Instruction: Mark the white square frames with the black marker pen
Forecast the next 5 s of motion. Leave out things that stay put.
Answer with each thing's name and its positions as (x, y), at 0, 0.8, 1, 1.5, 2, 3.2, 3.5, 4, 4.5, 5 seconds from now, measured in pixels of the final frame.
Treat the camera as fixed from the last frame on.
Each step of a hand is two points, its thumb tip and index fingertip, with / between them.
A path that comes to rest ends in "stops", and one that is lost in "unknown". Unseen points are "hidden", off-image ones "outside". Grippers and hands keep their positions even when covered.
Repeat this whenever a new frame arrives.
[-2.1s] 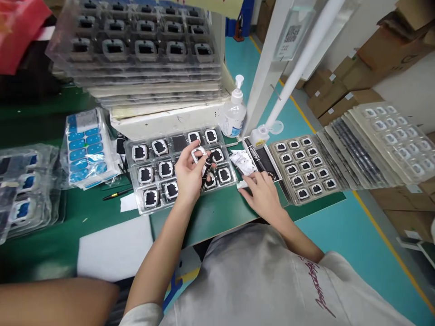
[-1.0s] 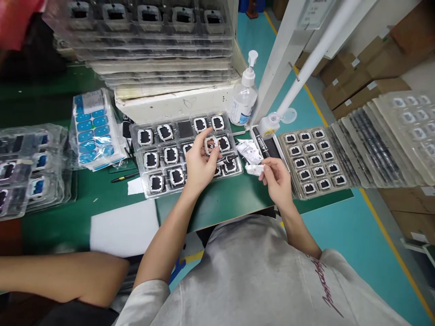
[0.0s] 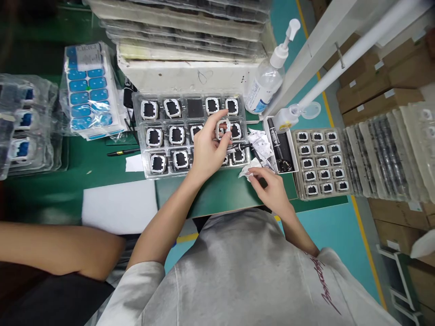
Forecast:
white square frame: (223, 129) (224, 129) (223, 129) (222, 127) (220, 126) (221, 127) (228, 132) (229, 130) (233, 132) (235, 135)
black marker pen: (232, 151) (233, 151) (234, 151) (232, 149) hidden (231, 147) (232, 153) (232, 153) (234, 155) (239, 161)
white cleaning wipe: (247, 170) (262, 178) (286, 185) (300, 129) (294, 119) (303, 122) (291, 143) (276, 136) (271, 141) (263, 144)
left hand: (233, 135)/(228, 111) (232, 135)/(228, 112) (233, 135)/(227, 111) (232, 132)/(226, 110) (230, 129)/(225, 109) (233, 130)/(227, 110) (241, 137)/(237, 117) (241, 138)/(238, 116) (244, 141)/(243, 121) (248, 143)/(245, 122)
right hand: (253, 177)/(247, 173) (277, 180)/(273, 179) (297, 173)/(295, 171) (316, 116)/(317, 116) (303, 103)/(300, 107) (311, 119)/(314, 102) (292, 132)/(287, 133) (272, 125)/(273, 122) (268, 131)/(273, 132) (261, 137)/(268, 140)

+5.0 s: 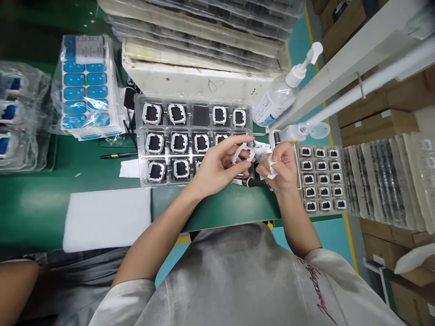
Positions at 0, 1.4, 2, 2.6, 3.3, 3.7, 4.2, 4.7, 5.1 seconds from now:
white square frame: (243, 154) (240, 163) (243, 157) (245, 154) (227, 139) (230, 142) (232, 145) (235, 147) (231, 144)
black marker pen: (245, 182) (240, 188) (242, 180) (246, 177) (234, 157) (236, 160) stops
white cleaning wipe: (272, 167) (265, 163) (266, 172) (292, 172) (280, 143) (284, 147) (288, 155) (297, 166) (297, 158)
left hand: (257, 164)/(254, 141) (245, 169)/(254, 157) (252, 168)/(250, 153) (252, 167)/(250, 151) (239, 143)/(224, 126) (242, 147)/(226, 129) (242, 151)/(231, 133) (245, 152)/(233, 134) (242, 149)/(230, 131)
right hand: (272, 161)/(276, 162) (256, 157)/(258, 158) (266, 168)/(270, 167) (297, 167)/(294, 170) (287, 136)/(284, 130) (289, 146)/(293, 139) (302, 154)/(300, 150) (271, 165)/(263, 155) (314, 164)/(303, 157)

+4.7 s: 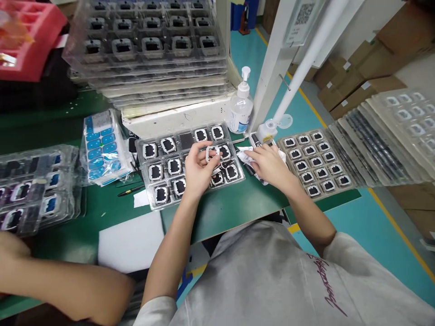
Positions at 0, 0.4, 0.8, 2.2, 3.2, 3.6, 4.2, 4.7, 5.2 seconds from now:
white square frame: (213, 154) (209, 153) (207, 152) (221, 154) (219, 162) (204, 150) (184, 135) stops
black marker pen: (215, 166) (214, 166) (213, 165) (227, 169) (252, 161) (247, 161) stops
stained crumpled wipe: (246, 158) (246, 158) (260, 174) (272, 192) (260, 174) (265, 178) (267, 190) (258, 205) (249, 220)
left hand: (222, 156)/(211, 145) (219, 154)/(207, 144) (217, 153)/(205, 143) (229, 154)/(216, 145) (231, 166)/(216, 155) (197, 146)/(186, 131) (224, 185)/(221, 174) (195, 209)/(216, 184) (238, 224)/(242, 198)
right hand: (254, 161)/(246, 155) (286, 148)/(275, 146) (267, 177)/(259, 171) (270, 179)/(269, 187) (254, 169)/(260, 171) (257, 170)/(258, 163) (269, 175)/(264, 166) (218, 205)/(205, 196) (235, 199)/(224, 187)

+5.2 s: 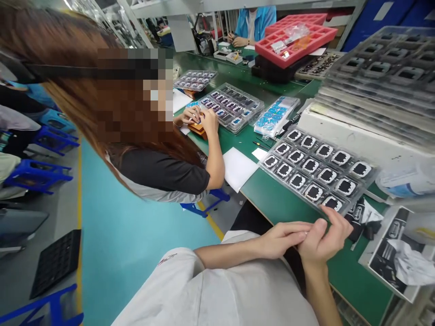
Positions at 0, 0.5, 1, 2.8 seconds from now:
stained crumpled wipe: (314, 248) (294, 242) (287, 217) (41, 145)
left hand: (309, 236)/(323, 232) (300, 237)/(298, 229) (294, 227)/(297, 213) (36, 134)/(52, 140)
right hand: (319, 223)/(321, 207) (304, 226)/(303, 212) (292, 212)/(295, 213) (257, 211)/(270, 208)

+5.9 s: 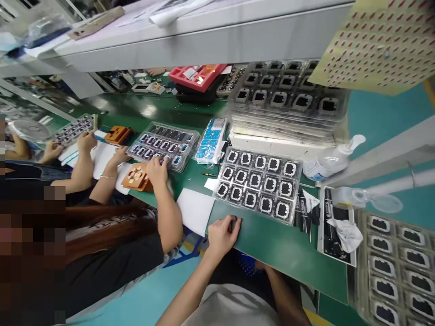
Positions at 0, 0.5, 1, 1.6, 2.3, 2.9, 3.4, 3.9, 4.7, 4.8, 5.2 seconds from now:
left hand: (239, 219)/(235, 222) (237, 220)/(235, 222) (252, 204)/(253, 202) (269, 170)/(270, 164) (277, 170)/(275, 162) (275, 167)/(277, 157) (274, 164)/(278, 156) (270, 163)/(275, 157) (272, 168)/(278, 158) stops

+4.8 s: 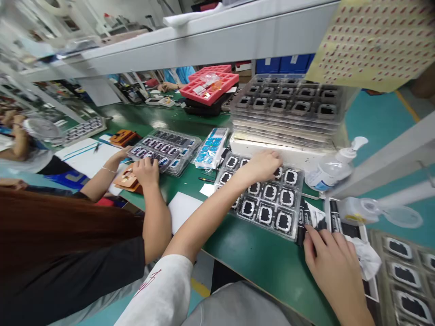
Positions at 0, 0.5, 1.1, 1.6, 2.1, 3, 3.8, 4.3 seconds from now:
white square frame: (277, 171) (276, 170) (276, 181) (277, 182) (266, 175) (280, 190) (289, 203) (287, 202)
black marker pen: (307, 218) (307, 218) (307, 218) (307, 218) (304, 213) (327, 251) (328, 263) (315, 260)
left hand: (272, 175)/(277, 166) (273, 174)/(276, 165) (280, 192)/(281, 174) (282, 193)/(282, 174) (273, 188)/(269, 170) (289, 203)/(281, 183) (298, 220)/(291, 197) (293, 218)/(288, 191)
right hand: (306, 236)/(307, 225) (309, 238)/(307, 223) (310, 219)/(309, 214) (309, 206)/(304, 204) (309, 216)/(308, 212) (332, 239)/(337, 236) (319, 240)/(323, 232) (318, 240)/(316, 230)

